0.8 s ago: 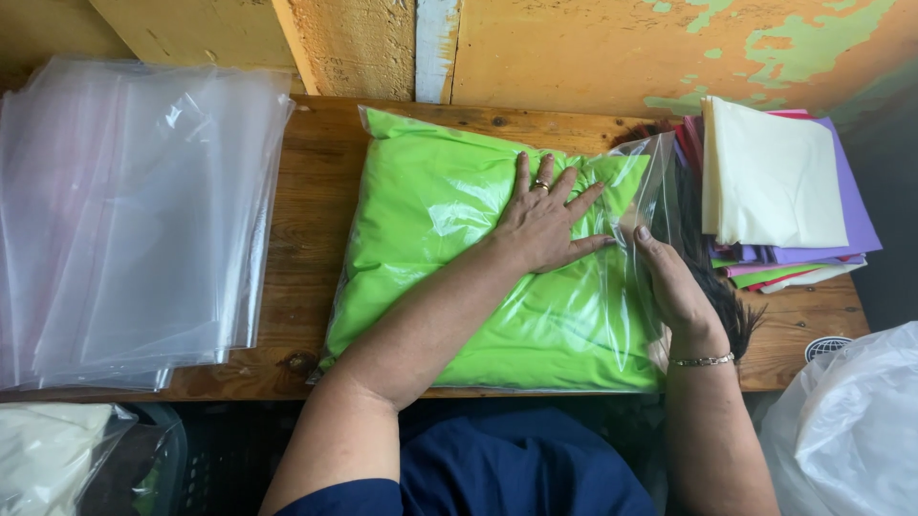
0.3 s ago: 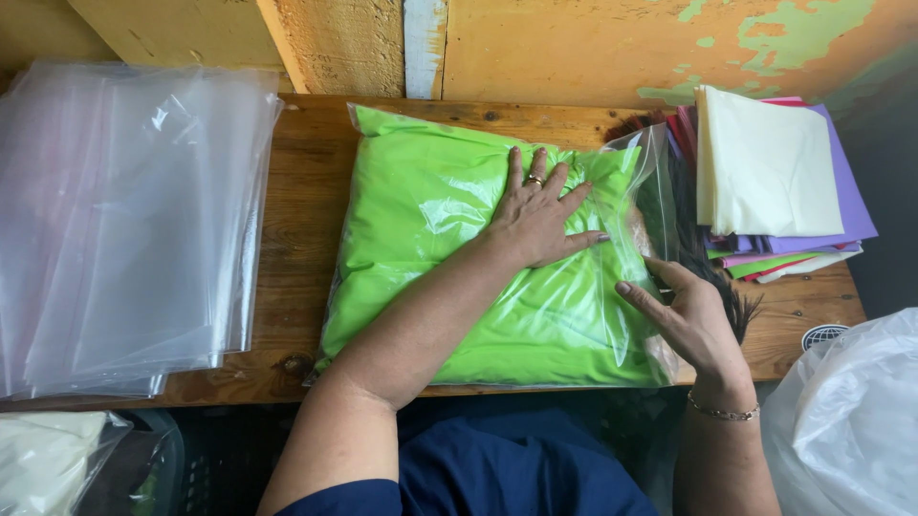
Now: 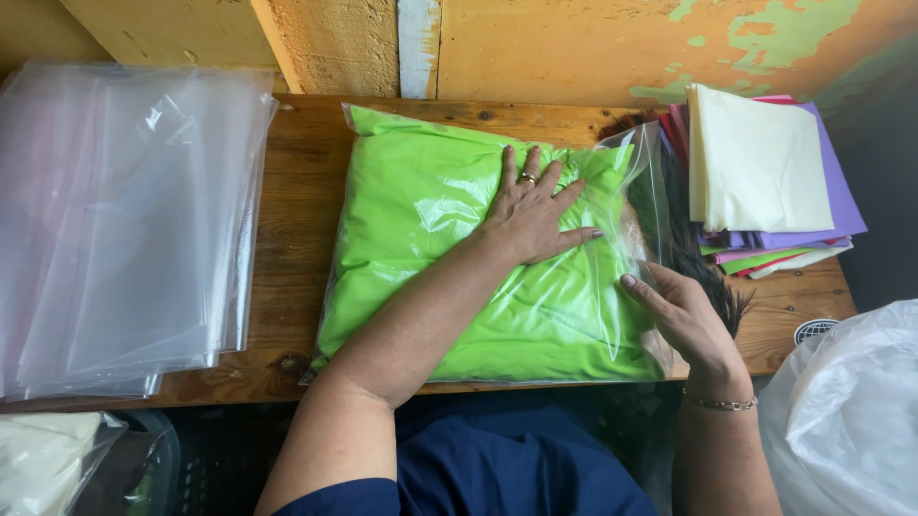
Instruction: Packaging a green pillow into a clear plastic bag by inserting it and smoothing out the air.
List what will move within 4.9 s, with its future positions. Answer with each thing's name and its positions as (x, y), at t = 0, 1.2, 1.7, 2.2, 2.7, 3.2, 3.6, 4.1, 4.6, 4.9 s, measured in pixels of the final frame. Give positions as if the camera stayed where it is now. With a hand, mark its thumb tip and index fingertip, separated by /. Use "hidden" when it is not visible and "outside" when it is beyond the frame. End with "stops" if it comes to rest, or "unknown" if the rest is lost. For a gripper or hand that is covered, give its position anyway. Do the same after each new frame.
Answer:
green pillow in clear plastic bag: (485, 252) (485, 255) (486, 255) (485, 254) (488, 254) (490, 254) (486, 255) (487, 255) (472, 269) (460, 269)
left hand: (600, 230)/(581, 184) (599, 228)/(578, 183) (599, 229)/(578, 183) (599, 229)/(579, 182) (601, 227)/(581, 177) (601, 227)/(589, 168) (602, 227)/(595, 161) (600, 230)/(586, 178) (605, 227)/(574, 187) (556, 241)/(553, 182)
right hand: (618, 278)/(618, 270) (643, 335)/(645, 344) (638, 341)/(640, 342) (621, 342)/(630, 356) (638, 279)/(630, 252) (666, 190)/(657, 181) (617, 160)/(595, 161) (616, 190)/(622, 190) (637, 213)/(621, 219) (622, 230)/(618, 227)

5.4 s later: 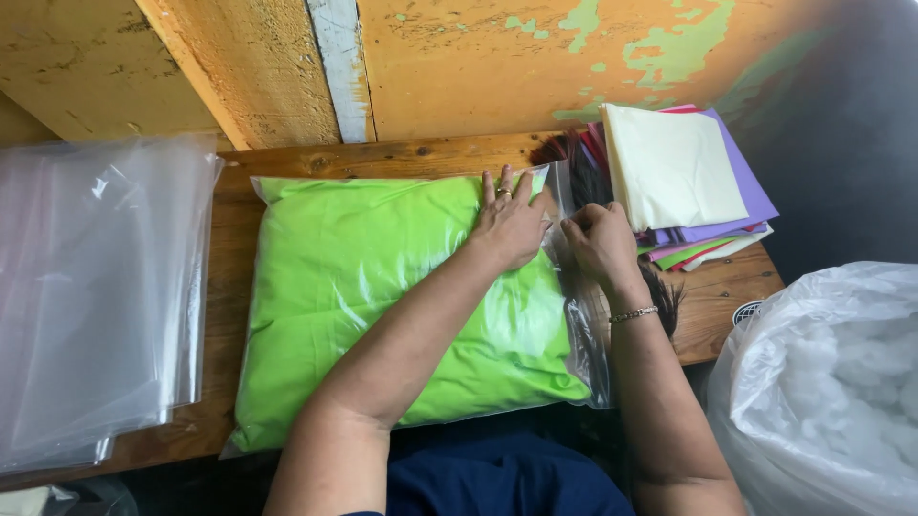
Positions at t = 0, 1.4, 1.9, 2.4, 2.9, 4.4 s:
left hand: (549, 222)/(543, 198) (536, 174)/(538, 164) (514, 161)/(518, 155) (525, 165)/(522, 163) (528, 168)/(527, 166) (526, 186)/(527, 186)
right hand: (565, 223)/(572, 223) (541, 175)/(544, 170) (527, 168)/(531, 164) (529, 179)/(533, 175) (520, 178)/(523, 174) (538, 175)/(544, 177)

